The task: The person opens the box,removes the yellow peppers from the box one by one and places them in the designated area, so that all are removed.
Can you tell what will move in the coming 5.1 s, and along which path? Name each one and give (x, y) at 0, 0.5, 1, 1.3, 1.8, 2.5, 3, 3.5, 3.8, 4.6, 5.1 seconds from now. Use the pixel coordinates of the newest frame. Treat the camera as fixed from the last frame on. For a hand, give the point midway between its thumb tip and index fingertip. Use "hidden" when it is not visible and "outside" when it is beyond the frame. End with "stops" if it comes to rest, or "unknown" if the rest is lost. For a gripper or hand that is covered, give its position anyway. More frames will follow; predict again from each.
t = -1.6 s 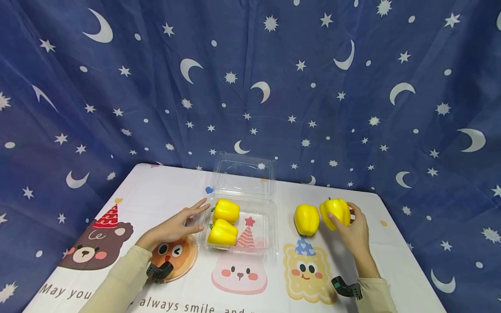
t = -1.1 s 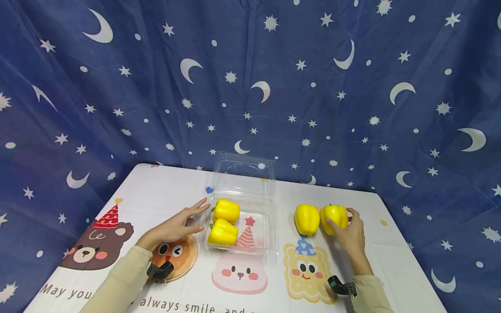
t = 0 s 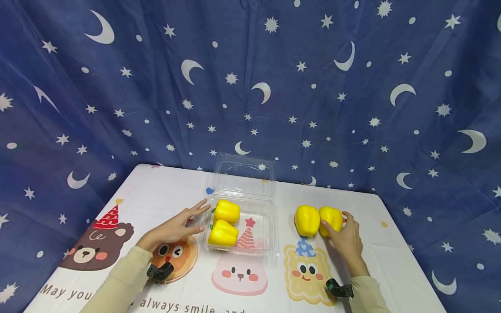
right hand: (334, 218) (338, 216) (336, 209) (328, 208) (312, 210) (283, 217) (265, 219) (249, 224) (241, 227) (226, 230) (222, 230)

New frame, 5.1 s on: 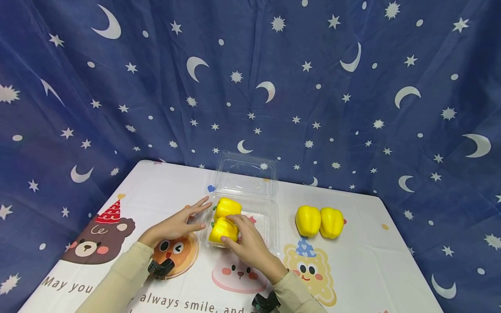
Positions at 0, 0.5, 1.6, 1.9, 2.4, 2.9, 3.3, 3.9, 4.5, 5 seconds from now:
yellow bell pepper: (224, 231) (224, 231) (224, 232) (223, 231) (223, 231) (223, 231) (223, 231) (225, 229) (233, 225) (242, 223)
right hand: (223, 228) (222, 229) (223, 228) (222, 228) (221, 228) (222, 228) (220, 227) (222, 225) (231, 220) (241, 217)

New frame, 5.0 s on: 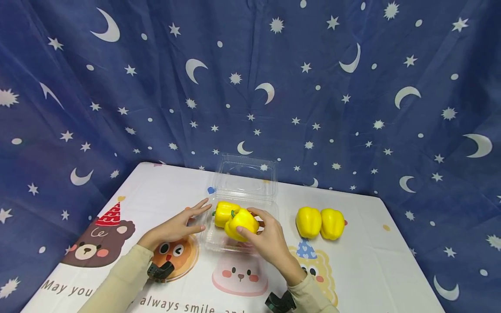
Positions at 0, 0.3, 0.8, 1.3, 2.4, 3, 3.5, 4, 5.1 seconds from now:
yellow bell pepper: (242, 225) (248, 224) (260, 224) (273, 223) (300, 222) (315, 225) (329, 226) (344, 227) (363, 226)
right hand: (241, 219) (248, 218) (260, 217) (273, 216) (301, 216) (318, 218) (333, 220) (350, 220) (373, 220)

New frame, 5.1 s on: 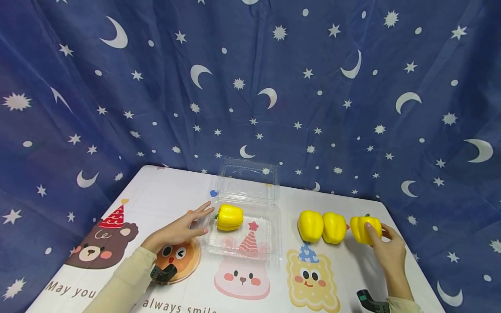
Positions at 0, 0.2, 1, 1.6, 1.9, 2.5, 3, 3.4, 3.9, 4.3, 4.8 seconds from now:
right hand: (375, 224) (373, 225) (368, 227) (366, 228) (363, 227) (361, 226) (361, 227) (362, 227) (366, 220) (352, 214) (320, 214)

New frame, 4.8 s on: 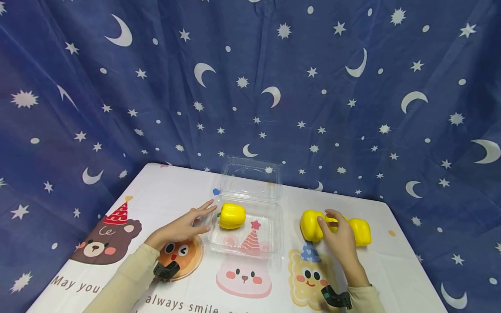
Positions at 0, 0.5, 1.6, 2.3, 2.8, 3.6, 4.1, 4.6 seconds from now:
yellow bell pepper: (233, 216) (233, 216) (233, 216) (232, 216) (231, 217) (236, 215) (243, 213) (253, 212)
right hand: (322, 213) (292, 218) (243, 222) (231, 214) (232, 214) (237, 212) (245, 209) (255, 209)

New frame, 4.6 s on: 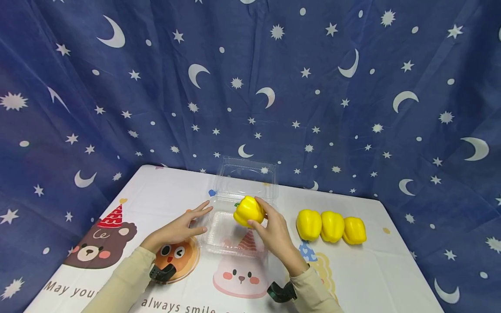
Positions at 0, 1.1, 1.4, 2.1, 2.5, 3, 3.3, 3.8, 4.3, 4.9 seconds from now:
yellow bell pepper: (249, 212) (276, 214) (283, 216) (301, 218) (313, 219) (328, 219) (337, 218) (351, 220) (366, 222) (376, 223)
right hand: (251, 209) (279, 214) (286, 215) (305, 216) (317, 217) (332, 217) (341, 216) (355, 218) (371, 220) (383, 221)

